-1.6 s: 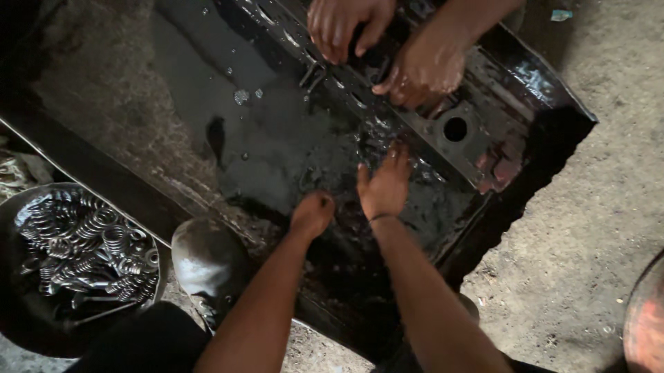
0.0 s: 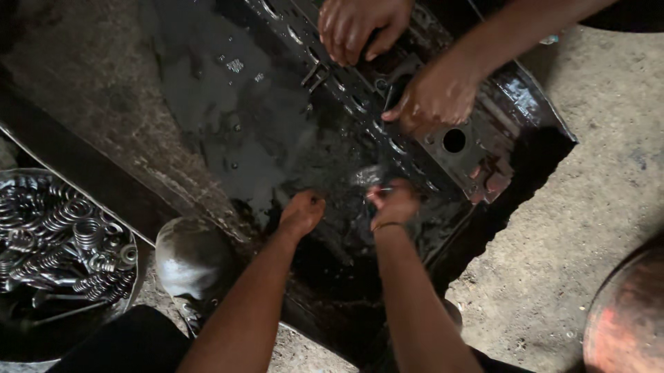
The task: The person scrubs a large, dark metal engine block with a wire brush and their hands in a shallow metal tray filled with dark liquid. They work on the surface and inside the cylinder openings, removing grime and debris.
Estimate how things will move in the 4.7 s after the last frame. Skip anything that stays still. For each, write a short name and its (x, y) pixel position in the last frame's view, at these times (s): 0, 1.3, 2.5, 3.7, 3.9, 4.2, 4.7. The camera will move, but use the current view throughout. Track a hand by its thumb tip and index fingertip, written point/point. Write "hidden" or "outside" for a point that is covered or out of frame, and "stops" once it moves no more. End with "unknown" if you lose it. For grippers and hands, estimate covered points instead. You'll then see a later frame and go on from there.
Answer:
small dark scrubbing pad: hidden hidden hidden hidden hidden (333, 170) (346, 144)
left hand: (314, 202)/(312, 204) (321, 197)/(319, 198) (318, 195)/(315, 200) (318, 194)/(315, 198) (319, 191)/(316, 195) (322, 168)/(326, 178) (351, 145)/(344, 139)
right hand: (394, 180)/(389, 178) (393, 172)/(399, 170) (400, 191)/(432, 186) (402, 194)/(428, 205) (380, 192)/(402, 185) (338, 176)/(348, 175) (461, 101)/(467, 96)

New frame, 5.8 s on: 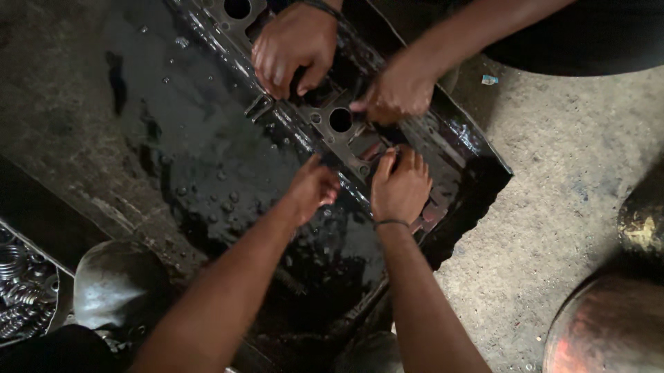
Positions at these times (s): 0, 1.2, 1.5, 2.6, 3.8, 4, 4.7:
small dark scrubbing pad: (328, 164) (327, 164) (330, 164) (330, 149) (321, 143) stops
left hand: (329, 173)/(320, 154) (331, 180)/(320, 158) (330, 185)/(317, 156) (321, 146)/(321, 159) (325, 163)/(319, 138) (318, 158)/(315, 148) (313, 160)/(312, 149)
right hand: (391, 151)/(399, 148) (392, 154)/(399, 151) (391, 153)/(401, 152) (400, 154)/(411, 157) (401, 158)/(411, 158) (401, 157)/(415, 154) (404, 156)/(418, 153)

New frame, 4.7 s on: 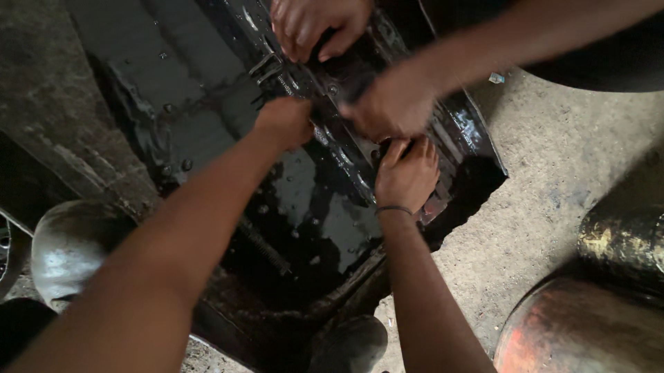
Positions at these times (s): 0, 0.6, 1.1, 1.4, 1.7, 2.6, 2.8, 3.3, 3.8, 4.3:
small dark scrubbing pad: (317, 111) (322, 107) (312, 104) (314, 104) (312, 108) (320, 108) (317, 113) (315, 110) (286, 144) (301, 148)
left hand: (306, 128)/(306, 115) (320, 125)/(325, 111) (305, 121)/(303, 117) (319, 124)/(323, 111) (315, 126)/(316, 110) (317, 132)/(323, 109) (306, 127)/(305, 122) (304, 126)/(306, 111) (290, 166)/(288, 157) (301, 153)/(294, 145)

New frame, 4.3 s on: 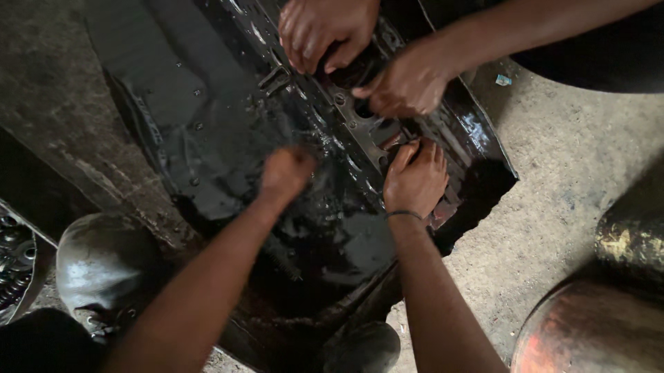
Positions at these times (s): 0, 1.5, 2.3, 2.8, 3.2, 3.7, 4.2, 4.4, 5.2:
small dark scrubbing pad: (309, 154) (275, 130) (285, 103) (295, 102) (298, 98) (302, 103) (266, 120) (300, 145) (260, 64)
left hand: (309, 159)/(302, 152) (283, 132)/(284, 133) (290, 110)/(286, 104) (286, 117)/(293, 86) (308, 111)/(302, 92) (307, 115)/(304, 102) (275, 128)/(267, 121) (299, 160)/(298, 150) (253, 51)/(268, 58)

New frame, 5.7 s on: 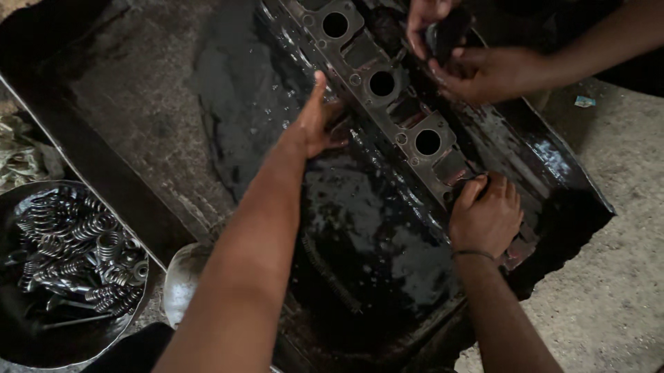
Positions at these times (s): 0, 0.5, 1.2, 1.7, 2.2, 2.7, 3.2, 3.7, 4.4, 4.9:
small dark scrubbing pad: (331, 97) (340, 101) (338, 106) (338, 104) (337, 108) (308, 116) (314, 140) (331, 111) (338, 106) (345, 106)
left hand: (315, 73)/(342, 99) (332, 87)/(335, 92) (336, 117)/(342, 109) (313, 133)/(328, 117) (333, 124)/(348, 103) (304, 134)/(301, 129) (311, 164)/(318, 149) (325, 102)/(336, 100) (326, 124)/(340, 111) (325, 137)/(343, 105)
right hand: (481, 178)/(488, 176) (481, 178)/(487, 177) (479, 181)/(487, 178) (479, 179)/(485, 178) (482, 180)/(487, 177) (480, 181)/(486, 178) (481, 180)/(487, 179) (482, 179)/(488, 176) (481, 181)/(489, 178) (466, 184)/(483, 182)

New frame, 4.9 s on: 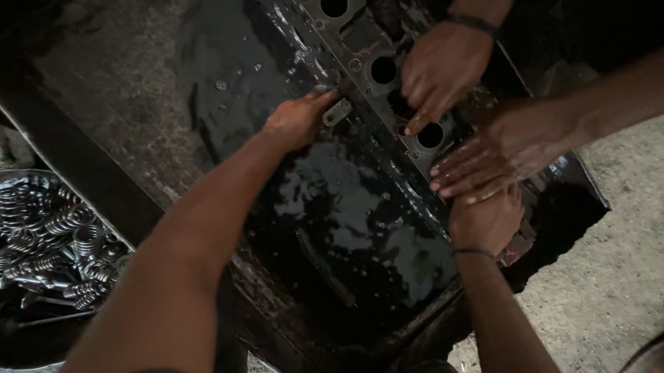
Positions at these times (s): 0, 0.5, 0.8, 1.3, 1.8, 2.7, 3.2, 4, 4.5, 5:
small dark scrubbing pad: (340, 92) (329, 97) (340, 91) (316, 125) (322, 86) (319, 72) (320, 78) (303, 61) (291, 40) (297, 49)
left hand: (319, 125)/(338, 91) (315, 121)/(335, 91) (317, 115)/(343, 89) (316, 146)/(316, 135) (308, 77)/(317, 70) (318, 91)/(318, 66) (327, 89)/(324, 72) (299, 65)/(303, 64) (283, 41)/(292, 35) (301, 67)/(294, 38)
right hand: (465, 174)/(483, 171) (469, 176)/(480, 171) (467, 179)/(482, 174) (466, 180)/(485, 173) (470, 178)/(489, 169) (470, 176)/(486, 170) (468, 178)/(488, 169) (470, 190)/(491, 175) (470, 192)/(487, 183) (468, 189)/(483, 185)

